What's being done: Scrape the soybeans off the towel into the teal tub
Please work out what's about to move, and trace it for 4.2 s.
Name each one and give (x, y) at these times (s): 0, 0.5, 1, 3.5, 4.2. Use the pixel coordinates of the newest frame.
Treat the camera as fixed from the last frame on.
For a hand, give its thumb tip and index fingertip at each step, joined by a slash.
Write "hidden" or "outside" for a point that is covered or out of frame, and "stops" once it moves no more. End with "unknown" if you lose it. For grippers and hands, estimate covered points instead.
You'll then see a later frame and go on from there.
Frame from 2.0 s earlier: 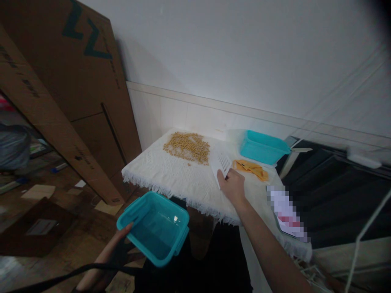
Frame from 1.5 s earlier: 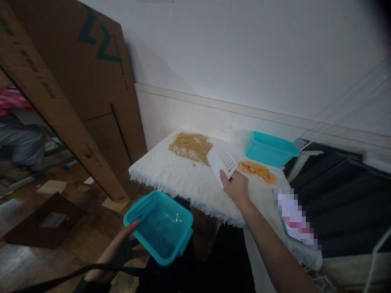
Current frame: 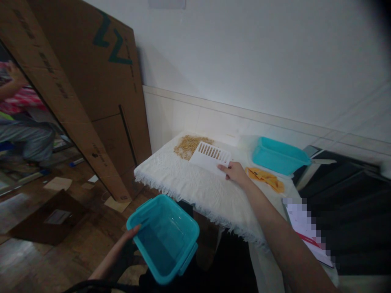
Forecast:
white slotted plastic scraper: (210, 158) (207, 154) (208, 156) (195, 157) (198, 160)
right hand: (215, 165)/(219, 170) (210, 160)/(216, 165) (214, 164)/(217, 170) (204, 162)/(204, 165) (206, 167)/(207, 170)

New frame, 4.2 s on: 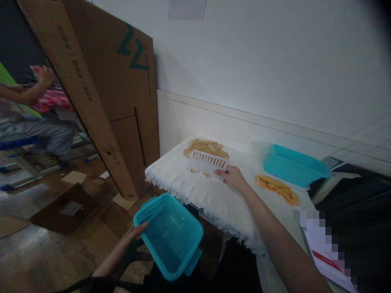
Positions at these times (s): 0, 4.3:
teal plastic tub with clip handles: (169, 235) (176, 224)
white slotted plastic scraper: (208, 164) (217, 188)
left hand: (148, 218)/(149, 216) (158, 209)/(161, 205)
right hand: (215, 171)/(216, 175) (220, 199)/(234, 181)

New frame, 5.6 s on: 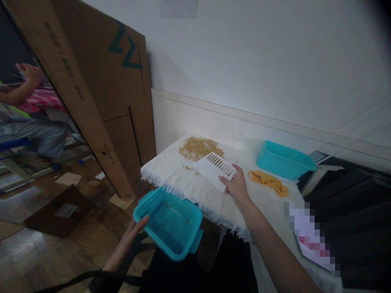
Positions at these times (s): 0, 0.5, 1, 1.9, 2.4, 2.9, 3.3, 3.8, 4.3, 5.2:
teal plastic tub with clip handles: (169, 223) (170, 223) (170, 222) (171, 221) (169, 221) (167, 221) (172, 213) (173, 212) (169, 213) (167, 212)
white slotted plastic scraper: (215, 170) (213, 173) (213, 175) (203, 185) (213, 173) (210, 171) (210, 174) (213, 172) (207, 174) (204, 175)
right hand: (218, 176)/(231, 165) (218, 180)/(229, 167) (218, 182)/(227, 169) (212, 192)/(217, 174) (217, 180)/(229, 170) (212, 176)/(225, 166) (213, 178)/(225, 168) (214, 177)/(227, 167) (212, 180)/(223, 168) (209, 181)/(220, 168)

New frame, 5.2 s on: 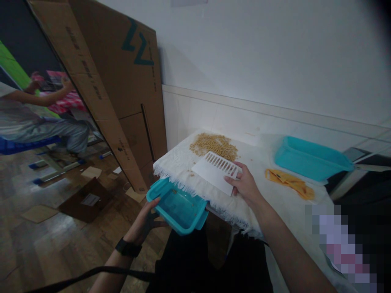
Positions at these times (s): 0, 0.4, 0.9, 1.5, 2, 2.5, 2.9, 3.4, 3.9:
teal plastic tub with clip handles: (178, 207) (178, 207) (178, 208) (177, 207) (177, 207) (176, 206) (173, 204) stops
white slotted plastic scraper: (216, 172) (214, 177) (210, 179) (207, 176) (219, 164) (214, 168) (210, 164) (203, 169) (200, 179)
right hand: (221, 178)/(232, 165) (220, 182)/(229, 167) (219, 182)/(226, 167) (216, 182)/(223, 165) (222, 170)/(235, 160) (219, 172)/(230, 161) (218, 168)/(227, 158) (212, 173)/(218, 159) (209, 182)/(214, 165)

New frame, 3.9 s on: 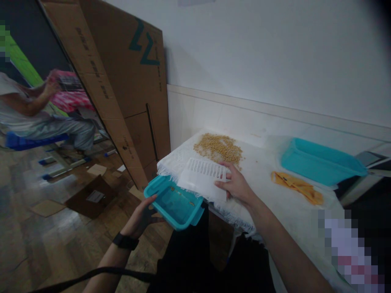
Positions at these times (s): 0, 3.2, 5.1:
teal plastic tub with clip handles: (175, 203) hidden (185, 221)
white slotted plastic scraper: (203, 179) (243, 162) (239, 165)
right hand: (213, 183)/(218, 165) (252, 171)/(257, 173) (250, 172)/(255, 174)

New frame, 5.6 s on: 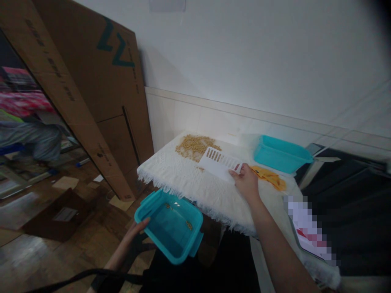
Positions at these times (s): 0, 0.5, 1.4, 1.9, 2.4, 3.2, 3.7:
white slotted plastic scraper: (221, 164) (225, 168) (220, 175) (222, 179) (219, 180) (206, 193) (218, 170)
right hand: (229, 170)/(234, 170) (232, 174)/(241, 163) (227, 180)/(236, 173) (229, 184)/(239, 177) (228, 185)/(235, 177) (217, 197)/(224, 182) (224, 175)/(234, 167)

